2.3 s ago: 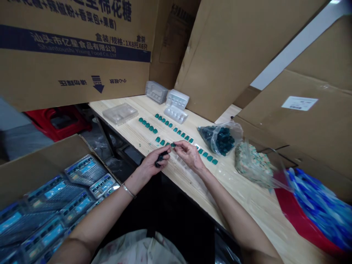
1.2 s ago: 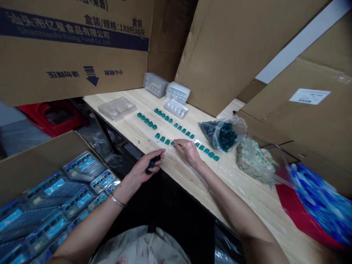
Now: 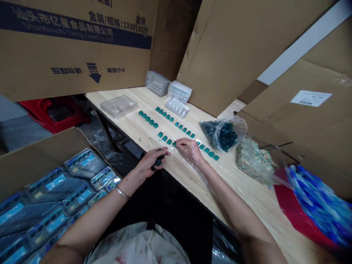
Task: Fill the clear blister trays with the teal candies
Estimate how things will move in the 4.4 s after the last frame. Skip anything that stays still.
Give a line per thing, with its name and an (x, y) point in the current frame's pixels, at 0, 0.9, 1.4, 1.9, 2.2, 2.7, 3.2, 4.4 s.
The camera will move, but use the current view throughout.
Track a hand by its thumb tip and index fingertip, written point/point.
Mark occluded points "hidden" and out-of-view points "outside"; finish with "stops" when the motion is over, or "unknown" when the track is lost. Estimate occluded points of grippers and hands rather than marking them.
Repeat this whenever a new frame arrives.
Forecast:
handful of teal candies: (158, 161) (160, 155) (170, 153) (170, 152) (170, 152) (161, 159) (162, 155) (181, 147)
left hand: (168, 151)/(168, 149) (166, 141)/(170, 144) (179, 139)/(179, 144) (180, 144)/(179, 143) (179, 144)/(178, 143) (171, 148)/(170, 146) (166, 143)/(171, 144) (191, 148)/(190, 144)
right hand: (177, 144)/(175, 146) (175, 143)/(172, 142) (178, 144)/(178, 141) (182, 145)/(181, 141) (183, 145)/(180, 140) (181, 147)/(179, 145) (180, 147)/(176, 145) (196, 148)/(191, 148)

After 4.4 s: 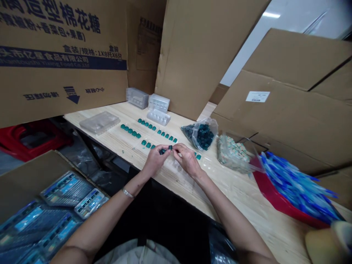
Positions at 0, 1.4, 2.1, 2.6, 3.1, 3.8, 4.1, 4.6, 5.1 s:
handful of teal candies: (162, 152) hidden hidden (155, 160) (161, 161) (162, 158) (161, 157) (162, 164) (160, 170)
teal candy: (171, 147) (173, 148) (169, 161) stops
teal candy: hidden hidden hidden hidden (171, 154) (175, 155) (174, 155) (175, 161) (175, 162)
left hand: (171, 151)/(170, 148) (170, 149)/(175, 146) (164, 171)/(167, 169) (157, 148)/(160, 149) (165, 146)/(168, 149) (172, 157)/(172, 156) (172, 156)/(171, 156) (173, 161)/(171, 162) (169, 172)/(170, 170)
right hand: (174, 151)/(171, 151) (175, 152)/(176, 151) (170, 161)/(168, 161) (167, 160)/(167, 155) (174, 155)/(175, 149) (175, 159)/(177, 154) (176, 157)/(178, 152) (176, 164)/(175, 160) (176, 162)/(176, 161)

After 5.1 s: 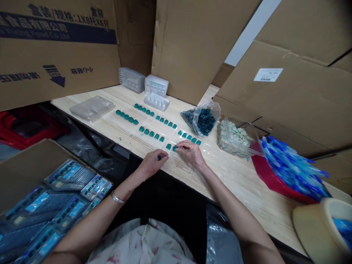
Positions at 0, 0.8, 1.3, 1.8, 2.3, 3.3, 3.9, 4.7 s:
handful of teal candies: (159, 157) (163, 147) (165, 147) (169, 157) (164, 155) (170, 150) stops
teal candy: hidden hidden (177, 143) (184, 148) hidden hidden (180, 152) (180, 152)
left hand: (169, 158)/(169, 156) (164, 135)/(167, 135) (177, 148)/(176, 144) (176, 156)/(178, 154) (169, 146)/(173, 148) (182, 149)/(181, 145) (183, 147)/(181, 147) (181, 147)/(179, 145)
right hand: (175, 148)/(176, 147) (165, 156)/(164, 150) (178, 147)/(178, 142) (185, 149)/(184, 146) (179, 152)/(177, 154) (184, 147)/(184, 145) (186, 146)/(184, 145) (186, 149)/(182, 150)

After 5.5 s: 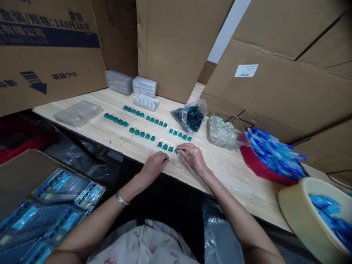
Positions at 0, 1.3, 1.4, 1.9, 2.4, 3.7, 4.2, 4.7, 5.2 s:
handful of teal candies: hidden (163, 154) (164, 155) (166, 150) (168, 159) (170, 153) (181, 156) hidden hidden
teal candy: hidden (174, 146) (175, 145) (178, 150) (185, 152) hidden hidden hidden hidden
teal candy: hidden hidden hidden hidden hidden hidden (194, 153) (198, 157) (198, 159)
left hand: (169, 160)/(169, 160) (168, 142)/(172, 142) (171, 146)/(173, 143) (177, 147)/(174, 152) (179, 160)/(178, 161) (173, 141)/(180, 142) (194, 156)/(194, 153) (198, 161)/(197, 160) (197, 160)/(193, 161)
right hand: (178, 151)/(177, 150) (174, 148)/(173, 143) (176, 148)/(176, 143) (182, 148)/(182, 144) (184, 154)/(185, 153) (178, 160)/(175, 154) (198, 154)/(195, 154) (202, 163)/(200, 157) (203, 162)/(201, 157)

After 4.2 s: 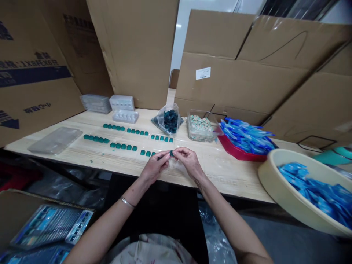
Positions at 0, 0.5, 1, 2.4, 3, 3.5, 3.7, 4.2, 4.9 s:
handful of teal candies: (160, 158) hidden hidden (159, 161) (161, 160) (164, 160) (165, 160) (169, 162) hidden
teal candy: hidden hidden hidden hidden (174, 155) (175, 157) (175, 156) (179, 160) (185, 158)
left hand: (170, 155)/(172, 152) (174, 158)/(174, 158) (174, 158)/(172, 160) (161, 149)/(168, 151) (173, 157)/(174, 154) (174, 156)/(176, 154) (177, 158)/(177, 153) (179, 159)/(179, 157) (177, 167)/(177, 168)
right hand: (173, 153)/(173, 153) (178, 159)/(177, 155) (179, 158)/(179, 154) (171, 160)/(167, 156) (177, 157)/(175, 153) (177, 158)/(176, 153) (177, 159)/(176, 154) (182, 159)/(182, 157) (186, 158)/(184, 157)

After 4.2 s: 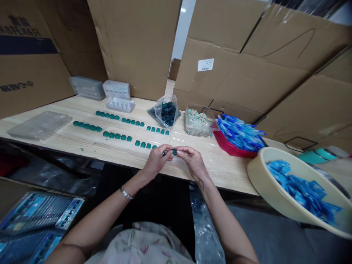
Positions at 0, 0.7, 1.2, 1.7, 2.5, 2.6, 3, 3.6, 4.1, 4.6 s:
teal candy: hidden (160, 160) (159, 159) (158, 153) (175, 150) (182, 149) (180, 153) stops
left hand: (174, 151)/(174, 150) (171, 159)/(172, 160) (170, 159)/(170, 160) (157, 138)/(168, 141) (173, 152)/(173, 147) (174, 160)/(175, 156) (172, 166)/(173, 167) (131, 148)/(133, 144) (125, 159)/(126, 152) (132, 168)/(132, 156)
right hand: (178, 152)/(177, 149) (182, 150)/(180, 150) (173, 153)/(171, 156) (162, 155)/(157, 150) (179, 153)/(175, 149) (184, 152)/(182, 149) (181, 155)/(180, 153) (201, 162)/(201, 158) (202, 196)/(202, 188) (215, 203)/(215, 197)

